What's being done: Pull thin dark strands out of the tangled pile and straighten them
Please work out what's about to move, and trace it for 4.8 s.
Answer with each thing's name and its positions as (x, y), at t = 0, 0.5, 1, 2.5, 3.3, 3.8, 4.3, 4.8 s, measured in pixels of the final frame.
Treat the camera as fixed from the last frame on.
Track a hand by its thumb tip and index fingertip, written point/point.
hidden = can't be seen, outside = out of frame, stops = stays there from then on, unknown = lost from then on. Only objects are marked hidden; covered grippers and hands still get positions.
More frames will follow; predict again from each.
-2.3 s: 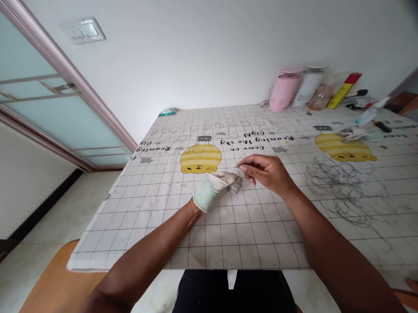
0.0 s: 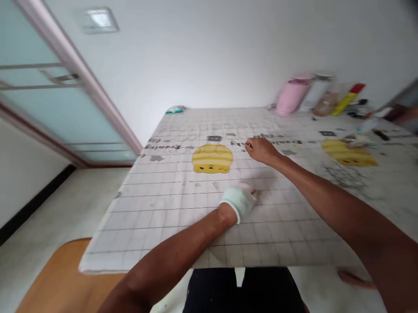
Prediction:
thin dark wire strand: hidden hidden (365, 172) (254, 165) (251, 172) (259, 181) (257, 178) (253, 171)
left hand: (259, 193)/(254, 200) (255, 189)/(250, 198) (255, 188)/(249, 199) (247, 171)/(251, 170) (249, 173)/(249, 177) (257, 188)/(256, 192) (253, 177)/(254, 185) (243, 162)/(248, 165)
right hand: (245, 146)/(245, 150) (389, 178)/(384, 180) (370, 171)/(369, 166) (259, 164)/(257, 167) (262, 166)/(253, 164) (269, 164)/(263, 171) (265, 170)/(256, 181) (259, 176)/(265, 189)

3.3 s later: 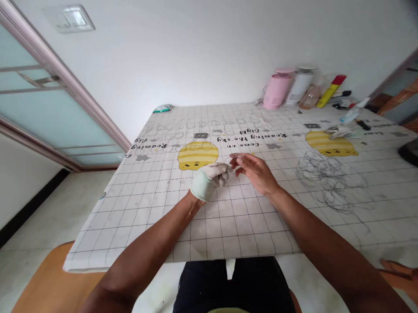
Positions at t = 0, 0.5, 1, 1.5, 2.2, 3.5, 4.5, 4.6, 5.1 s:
thin dark wire strand: (231, 166) (238, 175) (235, 172) (232, 166) (231, 167) (230, 154) (235, 165) (235, 166) (232, 169)
left hand: (228, 168)/(230, 172) (235, 181)/(235, 186) (232, 171)/(233, 179) (221, 157)/(229, 160) (227, 166)/(230, 163) (212, 148)/(217, 154) (228, 160)/(231, 163) (229, 164)/(232, 164) (230, 166)/(235, 167)
right hand: (239, 160)/(233, 159) (246, 158)/(242, 165) (241, 163)/(236, 175) (236, 170)/(244, 182) (236, 167)/(243, 179) (246, 157)/(250, 172) (238, 166)/(240, 176) (237, 166)/(240, 177) (235, 169)/(238, 180)

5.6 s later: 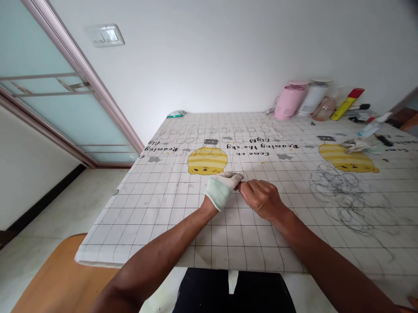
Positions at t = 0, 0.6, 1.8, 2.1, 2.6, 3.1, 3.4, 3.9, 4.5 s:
thin dark wire strand: (240, 182) (241, 175) (235, 180) (234, 181) (231, 150) (226, 147) hidden hidden hidden
left hand: (241, 174)/(243, 184) (241, 176)/(243, 179) (234, 172)/(238, 177) (231, 172)/(234, 177) (233, 171)/(234, 184) (237, 174)/(239, 181) (235, 175)/(236, 186) (235, 179)/(234, 187) (236, 179)/(234, 187)
right hand: (238, 189)/(247, 195) (246, 175)/(240, 173) (242, 185)/(234, 184) (241, 188)/(234, 187) (236, 149)/(234, 152) (230, 148)/(229, 151) (244, 142)/(243, 145) (389, 183)/(381, 185) (378, 186)/(370, 185)

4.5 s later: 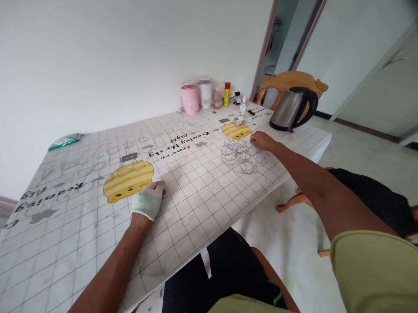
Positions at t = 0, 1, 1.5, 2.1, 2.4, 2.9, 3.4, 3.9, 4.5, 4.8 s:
thin dark wire strand: (249, 143) (235, 124) (162, 166) (153, 176) (151, 178) (149, 180) (151, 185) (157, 196) (157, 200) (154, 197)
left hand: (164, 183)/(166, 191) (163, 182)/(168, 186) (159, 177)/(162, 173) (146, 177)/(153, 174) (143, 176)/(151, 173) (146, 178)/(150, 182) (154, 184)/(154, 193) (158, 206)/(163, 209) (162, 218)/(165, 220) (161, 208)/(165, 210)
right hand: (254, 142)/(252, 143) (239, 119)/(236, 120) (161, 158)/(162, 158) (152, 175)/(156, 177) (150, 179)/(155, 181) (150, 173)/(150, 177) (150, 178)/(150, 183) (154, 187)/(158, 193) (160, 195)/(164, 197) (155, 173)/(152, 190)

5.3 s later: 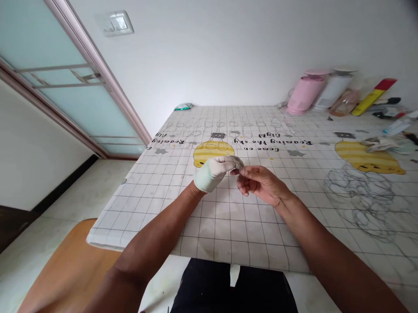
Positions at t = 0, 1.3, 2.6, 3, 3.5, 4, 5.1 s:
thin dark wire strand: (240, 171) (241, 159) (240, 168) (246, 174) (249, 179) (246, 177) (241, 169)
left hand: (235, 165)/(237, 173) (233, 156)/(238, 162) unknown
right hand: (242, 170)/(234, 176) (252, 164)/(250, 163) (244, 168)/(245, 169) (249, 171)/(244, 168) (254, 177)/(248, 175) (254, 167)/(244, 170) (243, 171)/(238, 173)

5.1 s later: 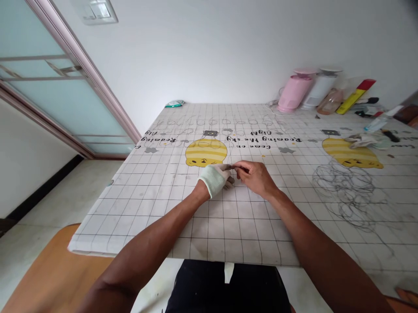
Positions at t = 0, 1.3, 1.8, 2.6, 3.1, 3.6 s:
thin dark wire strand: (234, 167) (234, 166) (233, 165) (229, 169) (236, 163) (242, 155)
left hand: (230, 173)/(237, 170) (235, 173)/(234, 179) (230, 165)/(234, 168) (227, 173)/(226, 175) (222, 158)/(226, 164) unknown
right hand: (236, 169)/(231, 172) (240, 166)/(234, 166) (239, 167)/(233, 168) (232, 172)/(226, 172) (241, 164)/(237, 166) (246, 156)/(244, 158)

